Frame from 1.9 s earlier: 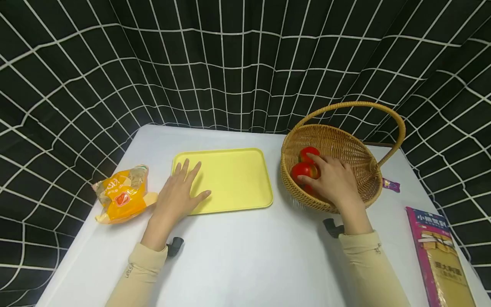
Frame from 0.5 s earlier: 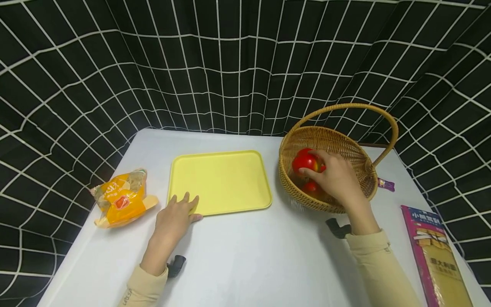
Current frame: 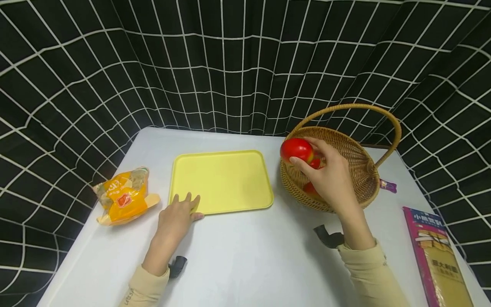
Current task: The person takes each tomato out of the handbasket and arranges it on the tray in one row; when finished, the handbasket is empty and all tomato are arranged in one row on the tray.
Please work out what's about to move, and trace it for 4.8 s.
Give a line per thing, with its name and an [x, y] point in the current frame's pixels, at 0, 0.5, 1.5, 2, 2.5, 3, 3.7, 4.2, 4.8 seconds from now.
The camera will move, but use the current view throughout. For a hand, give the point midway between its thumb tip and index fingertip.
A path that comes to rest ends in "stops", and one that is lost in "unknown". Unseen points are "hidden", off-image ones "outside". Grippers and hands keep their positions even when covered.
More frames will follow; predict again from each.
red tomato: [297, 151] [225, 159] [183, 177] stops
right hand: [302, 149] [231, 157] [191, 175] [193, 174] [220, 164] [277, 164] [310, 169] [320, 178] [320, 189]

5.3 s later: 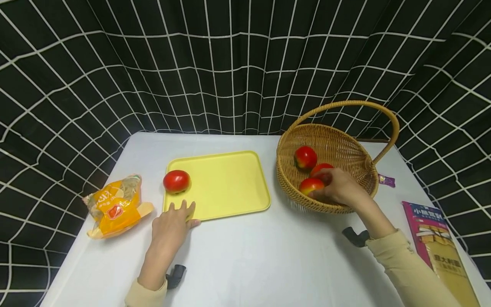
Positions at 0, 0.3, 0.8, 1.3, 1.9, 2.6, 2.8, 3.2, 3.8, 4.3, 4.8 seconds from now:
red tomato: [312, 188] [315, 181] [310, 160] [281, 158] [241, 160] [213, 176] [210, 177] [206, 176] stops
right hand: [316, 187] [318, 179] [316, 160] [286, 159] [246, 161] [216, 176] [212, 177] [210, 176] [206, 177] [208, 175] [224, 166]

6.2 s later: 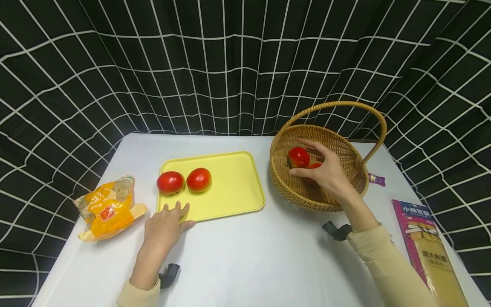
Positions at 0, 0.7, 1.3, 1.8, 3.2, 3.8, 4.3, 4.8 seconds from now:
red tomato: [315, 171] [315, 171] [315, 174] [315, 173] [319, 165] [315, 156] [302, 160] [284, 162]
right hand: [300, 155] [319, 159] [320, 168] [320, 172] [322, 162] [319, 154] [306, 157] [288, 160]

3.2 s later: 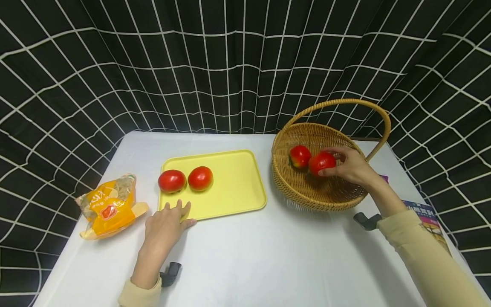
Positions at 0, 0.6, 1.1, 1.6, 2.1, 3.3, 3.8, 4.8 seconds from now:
red tomato: [321, 164] [318, 155] [305, 159] [286, 161] [253, 165] [229, 176] [227, 175] [223, 176]
right hand: [325, 161] [321, 152] [308, 156] [290, 159] [259, 163] [234, 173] [230, 172] [228, 171]

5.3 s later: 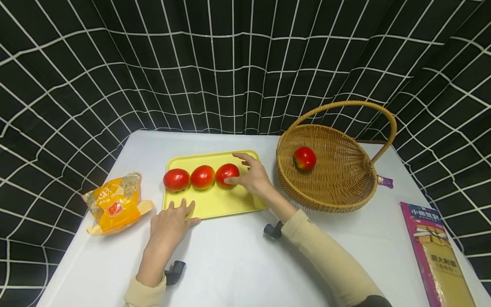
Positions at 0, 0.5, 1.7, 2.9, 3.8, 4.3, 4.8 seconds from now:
red tomato: [305, 159] [305, 159] [305, 159] [304, 158] [306, 159] [309, 153] [315, 144]
right hand: [234, 167] [244, 161] [309, 149] [313, 156] [311, 158] [312, 151] [319, 142]

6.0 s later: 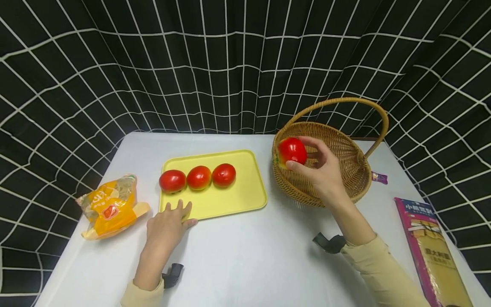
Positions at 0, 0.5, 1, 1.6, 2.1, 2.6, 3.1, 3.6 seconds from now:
red tomato: [292, 153] [268, 151] [251, 151] [246, 160] [247, 168] stops
right hand: [299, 149] [275, 147] [255, 147] [248, 157] [250, 163] stops

